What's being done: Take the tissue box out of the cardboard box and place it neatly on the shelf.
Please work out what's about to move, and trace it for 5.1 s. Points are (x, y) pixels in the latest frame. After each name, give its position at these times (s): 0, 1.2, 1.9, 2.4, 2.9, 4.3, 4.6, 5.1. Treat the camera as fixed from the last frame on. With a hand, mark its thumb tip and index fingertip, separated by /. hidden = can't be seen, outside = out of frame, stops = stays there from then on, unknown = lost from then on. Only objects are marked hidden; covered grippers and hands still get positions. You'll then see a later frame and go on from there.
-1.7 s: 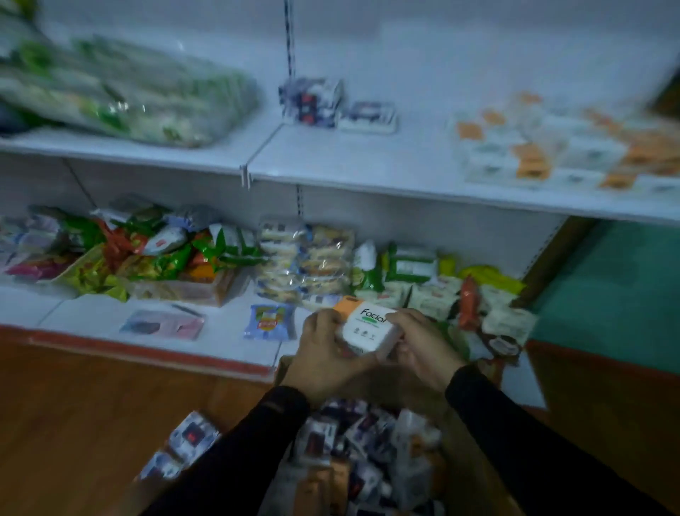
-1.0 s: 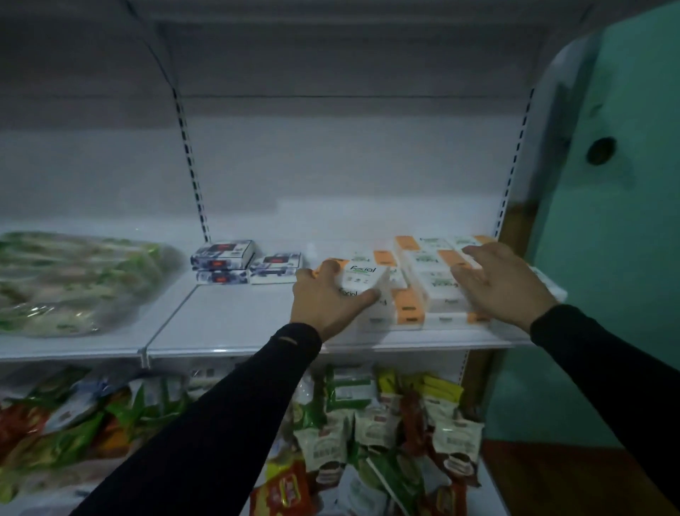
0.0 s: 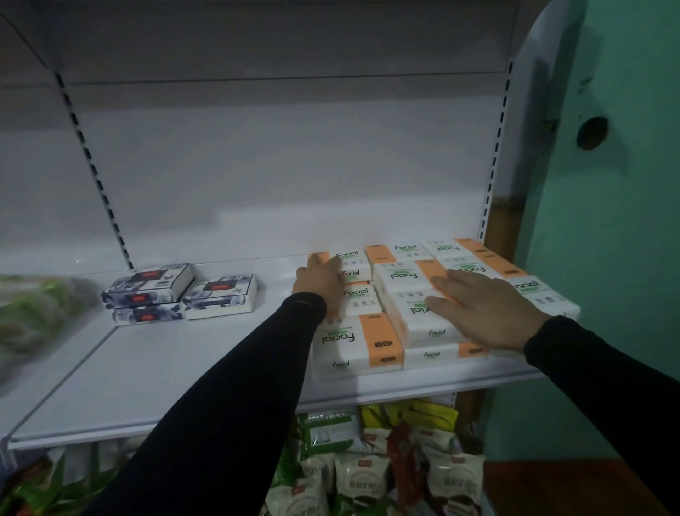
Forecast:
white and orange tissue pack: hidden outside outside outside (345, 455) (347, 288) (346, 281) (346, 281)
left hand: (337, 272)/(339, 271) outside outside outside (303, 505)/(312, 427) (334, 308)/(311, 278) outside/(262, 435) outside
right hand: (426, 297)/(430, 274) outside outside outside (376, 416)/(360, 409) (414, 319)/(429, 294) outside/(393, 453) outside

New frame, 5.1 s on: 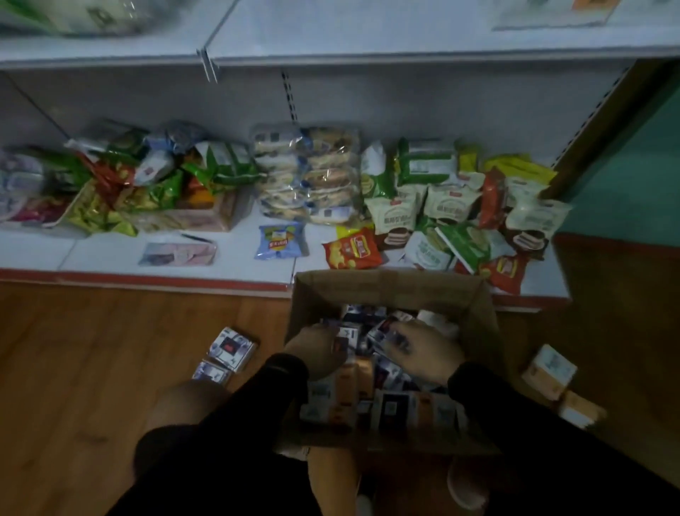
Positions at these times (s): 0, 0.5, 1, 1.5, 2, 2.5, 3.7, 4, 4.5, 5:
white and orange tissue pack: (333, 387) (338, 384) (380, 317) (583, 86) outside outside outside stops
white and orange tissue pack: (351, 371) (351, 371) (351, 371) (351, 371) (351, 371) (351, 371) (351, 371) (351, 371) (356, 368) (409, 273)
left hand: (347, 348)/(339, 327) (324, 378)/(323, 350) (358, 300)/(362, 276) (515, 141)/(542, 79) outside outside (378, 321)/(375, 296) (347, 358)/(341, 337) (343, 370)/(338, 351) (390, 269)/(384, 261)
right hand: (383, 342)/(389, 340) (347, 383)/(353, 385) (395, 312)/(399, 311) (613, 62)/(568, 80) outside outside (422, 323)/(422, 294) (374, 357)/(383, 346) (364, 364)/(366, 351) (388, 307)/(421, 241)

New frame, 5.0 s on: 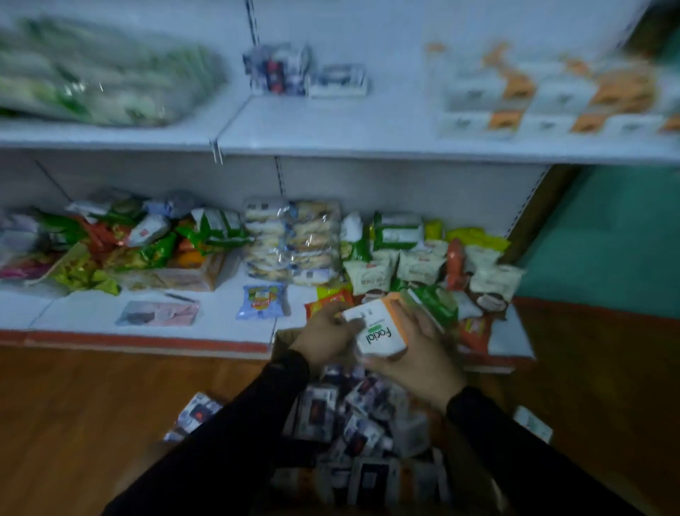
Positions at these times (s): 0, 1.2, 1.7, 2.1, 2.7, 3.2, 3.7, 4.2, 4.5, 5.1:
white and orange tissue pack: (379, 326) (606, 29) (580, 47) (580, 45) (593, 42) stops
left hand: (363, 322)/(358, 316) (416, 119)/(396, 124) (416, 116)/(399, 117) (415, 118)/(398, 119) (416, 120)/(393, 126) (388, 220)/(374, 203) (389, 404)/(381, 389) (409, 438)/(400, 423) (394, 422)/(392, 412) (404, 440)/(398, 431)
right hand: (360, 355)/(389, 297) (585, 34)/(620, 17) (572, 26)/(582, 49) (572, 30)/(583, 36) outside (494, 226)/(494, 205) (406, 393)/(413, 402) (411, 414)/(413, 400) (413, 400)/(408, 397) (410, 423)/(418, 407)

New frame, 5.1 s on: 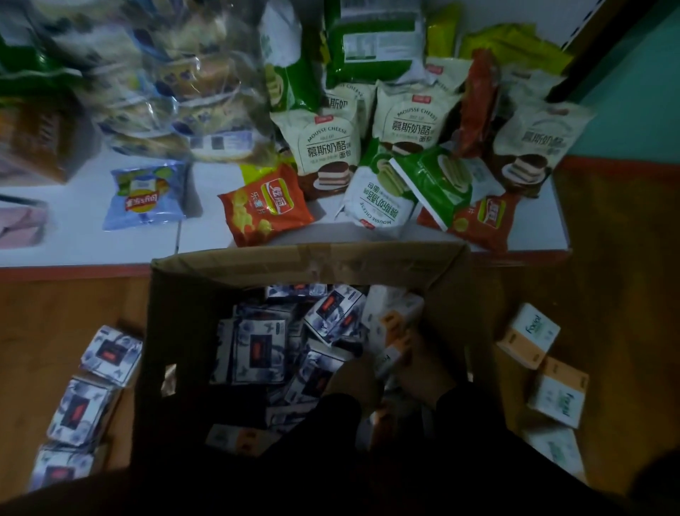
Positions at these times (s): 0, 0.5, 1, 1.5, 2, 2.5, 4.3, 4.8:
white and orange tissue pack: (391, 356) (413, 333) hidden hidden hidden hidden hidden hidden
white and orange tissue pack: (395, 321) hidden hidden hidden hidden hidden (389, 328) (502, 303)
left hand: (380, 378)/(372, 361) (371, 314)/(377, 295) unknown
right hand: (389, 355)/(400, 328) (378, 408)/(429, 277) unknown

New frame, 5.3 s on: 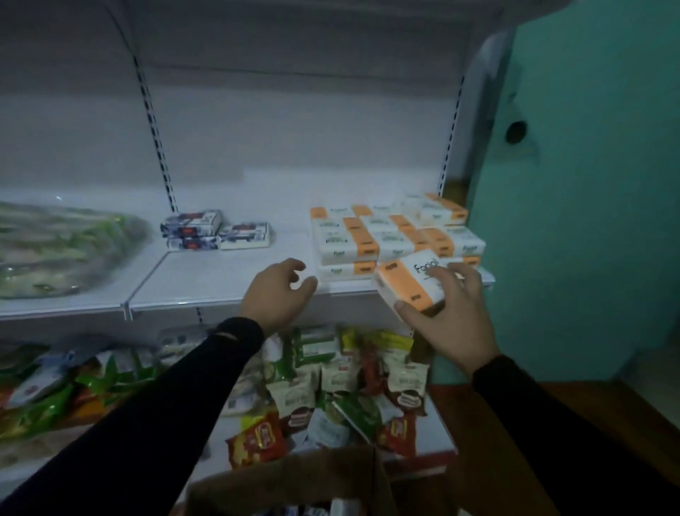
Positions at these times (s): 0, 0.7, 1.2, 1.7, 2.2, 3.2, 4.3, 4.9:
white and orange tissue pack: (414, 282) (453, 227) (453, 226) (449, 221) (458, 224) stops
white and orange tissue pack: outside outside outside outside outside outside (382, 290) (380, 205)
left hand: (315, 275)/(303, 265) (300, 274)/(285, 277) (300, 274)/(285, 274) (302, 274)/(282, 278) (312, 386)/(308, 370) (347, 515)/outside (292, 275)/(289, 278) (296, 268)/(283, 273)
right hand: (400, 304)/(424, 272) (438, 222)/(462, 216) (437, 233)/(459, 217) (434, 231)/(456, 217) (366, 418)/(376, 396) outside (370, 310)/(395, 279) (362, 209)/(388, 200)

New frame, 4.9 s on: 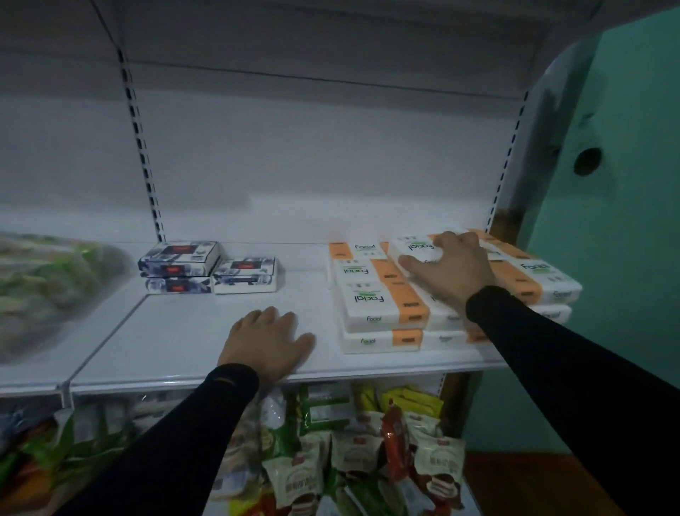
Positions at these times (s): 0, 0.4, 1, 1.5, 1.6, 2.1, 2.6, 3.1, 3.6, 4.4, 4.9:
white and orange tissue pack: (425, 250) (417, 249) (415, 240) (413, 239) (413, 239) (423, 246) stops
white and orange tissue pack: outside outside outside outside outside outside outside outside outside outside (460, 293)
left hand: (310, 332)/(291, 335) (310, 331)/(294, 330) (311, 330)/(296, 322) (312, 330)/(295, 324) (312, 329)/(295, 324) (313, 339)/(298, 317) outside outside outside (353, 464)/(356, 464) (295, 342)/(277, 333)
right hand: (403, 256)/(433, 242) (405, 249)/(420, 239) (391, 239)/(401, 237) (387, 234)/(397, 237) (389, 235)/(399, 239) (441, 309)/(437, 275) outside outside outside outside/(398, 438) (430, 297)/(457, 257)

